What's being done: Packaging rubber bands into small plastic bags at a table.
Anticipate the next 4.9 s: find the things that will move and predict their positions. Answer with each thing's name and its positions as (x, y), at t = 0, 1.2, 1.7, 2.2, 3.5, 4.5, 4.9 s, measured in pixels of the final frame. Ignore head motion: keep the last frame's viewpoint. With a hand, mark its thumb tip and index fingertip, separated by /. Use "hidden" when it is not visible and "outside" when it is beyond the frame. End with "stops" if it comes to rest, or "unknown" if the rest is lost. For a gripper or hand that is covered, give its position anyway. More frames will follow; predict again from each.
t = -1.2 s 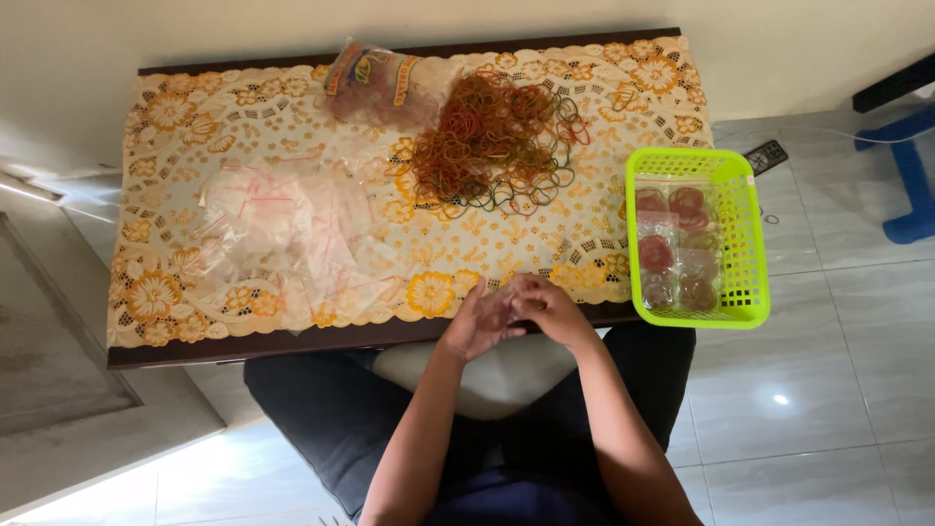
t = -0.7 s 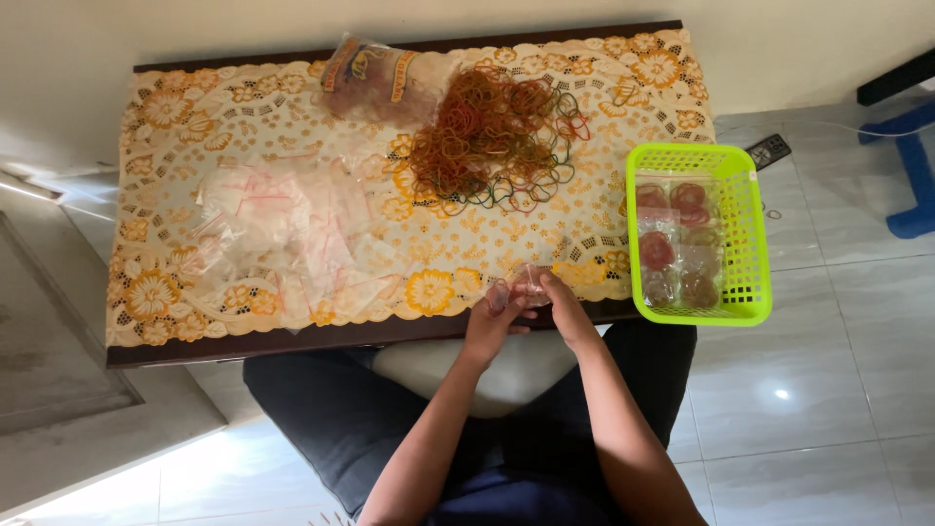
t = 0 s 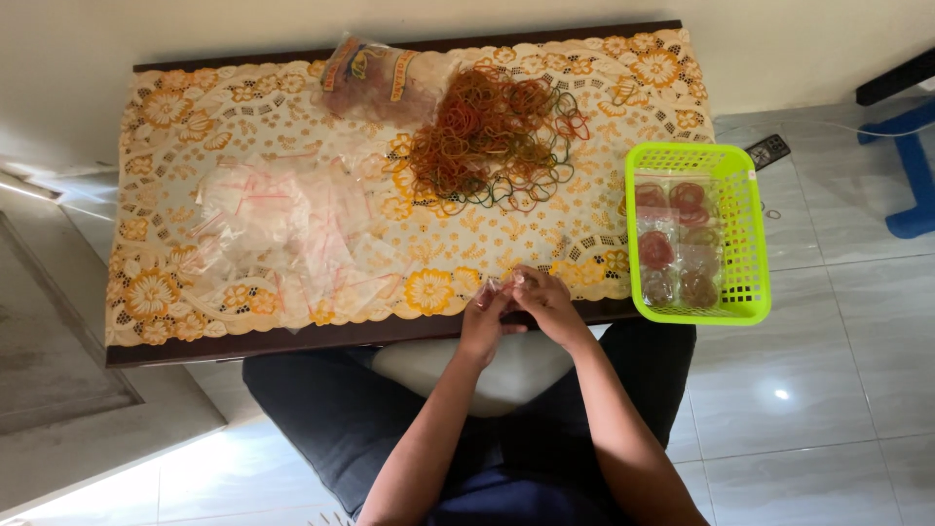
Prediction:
small bunch of red rubber bands: (492, 297) (491, 293) (493, 293) (496, 294) (504, 290) stops
left hand: (510, 286)/(513, 288) (509, 286)/(509, 288) (509, 285)/(509, 285) (511, 286)/(511, 286) (490, 275)/(510, 284) (494, 278)/(506, 283) (486, 278)/(509, 286)
right hand: (513, 291)/(512, 308) (518, 289)/(517, 268) (518, 292)/(512, 276) (508, 299)/(504, 289) (508, 307)/(520, 269) (502, 310)/(512, 289) (502, 311)/(510, 300)

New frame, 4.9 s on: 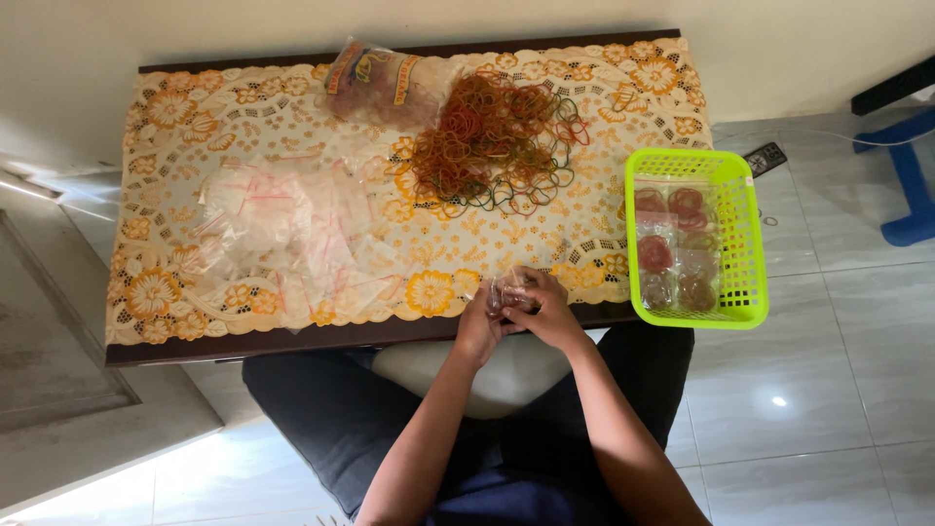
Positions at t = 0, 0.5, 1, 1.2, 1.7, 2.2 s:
left hand: (487, 281)/(509, 289) (464, 274)/(510, 281) (464, 279)/(507, 291) (446, 277)/(503, 278) (504, 291)/(518, 286) (526, 310)/(534, 310)
right hand: (502, 314)/(510, 303) (508, 302)/(514, 282) (505, 303)/(508, 285) (512, 293)/(514, 281) (540, 269)/(532, 279) (556, 264)/(550, 275)

